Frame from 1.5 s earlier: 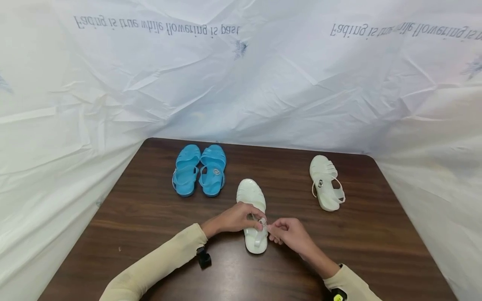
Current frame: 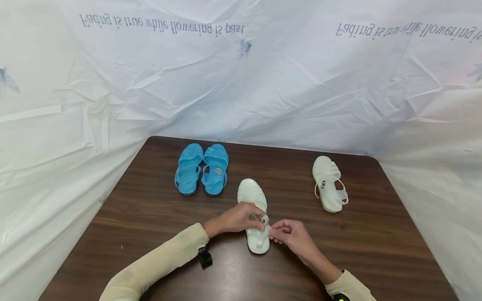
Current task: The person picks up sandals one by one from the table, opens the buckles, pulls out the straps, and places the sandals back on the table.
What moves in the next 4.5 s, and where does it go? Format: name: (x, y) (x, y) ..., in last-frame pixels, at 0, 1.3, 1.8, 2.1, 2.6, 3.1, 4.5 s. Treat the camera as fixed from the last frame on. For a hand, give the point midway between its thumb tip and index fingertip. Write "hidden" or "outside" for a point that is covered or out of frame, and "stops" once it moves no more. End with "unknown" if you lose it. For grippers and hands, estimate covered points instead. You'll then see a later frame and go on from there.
left hand: (269, 229) (270, 230) (269, 230) (270, 231) (269, 233) (268, 234) (267, 215)
right hand: (272, 233) (271, 234) (270, 233) (273, 225) (273, 225) (270, 224) (281, 227)

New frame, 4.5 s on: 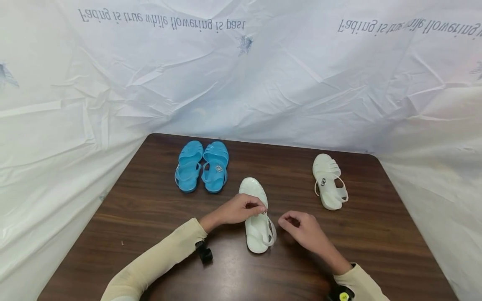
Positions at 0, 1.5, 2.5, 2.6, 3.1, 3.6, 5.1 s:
left hand: (267, 213) (262, 221) (260, 217) (257, 215) (263, 218) (265, 224) (261, 226)
right hand: (281, 224) (263, 229) (269, 227) (270, 226) (269, 228) stops

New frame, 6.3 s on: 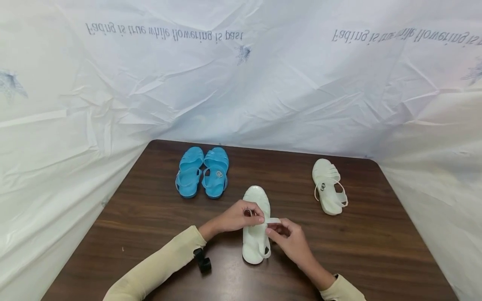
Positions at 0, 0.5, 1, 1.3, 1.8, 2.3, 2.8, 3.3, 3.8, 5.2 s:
white sandal: (255, 225) (256, 225) (256, 225) (256, 225) (256, 224) (256, 224) (256, 224) (255, 224) (256, 224) (279, 193)
left hand: (265, 223) (267, 218) (257, 213) (251, 218) (249, 226) (249, 234) (251, 238) (250, 237) (250, 237) (276, 203)
right hand: (269, 229) (280, 227) (271, 233) (272, 234) (272, 232) (264, 235) (267, 236) (269, 235) (267, 237) (294, 200)

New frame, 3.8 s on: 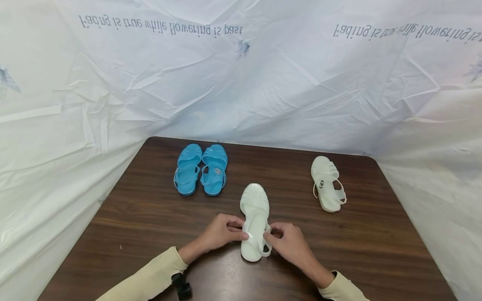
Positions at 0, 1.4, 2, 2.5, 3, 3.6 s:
white sandal: (255, 222) (278, 191) (301, 172) (330, 166) (358, 170) (358, 181)
left hand: (249, 234) (275, 201) (298, 181) (322, 172) (311, 182) (286, 190)
right hand: (266, 235) (293, 198) (320, 176) (352, 170) (381, 175) (381, 186)

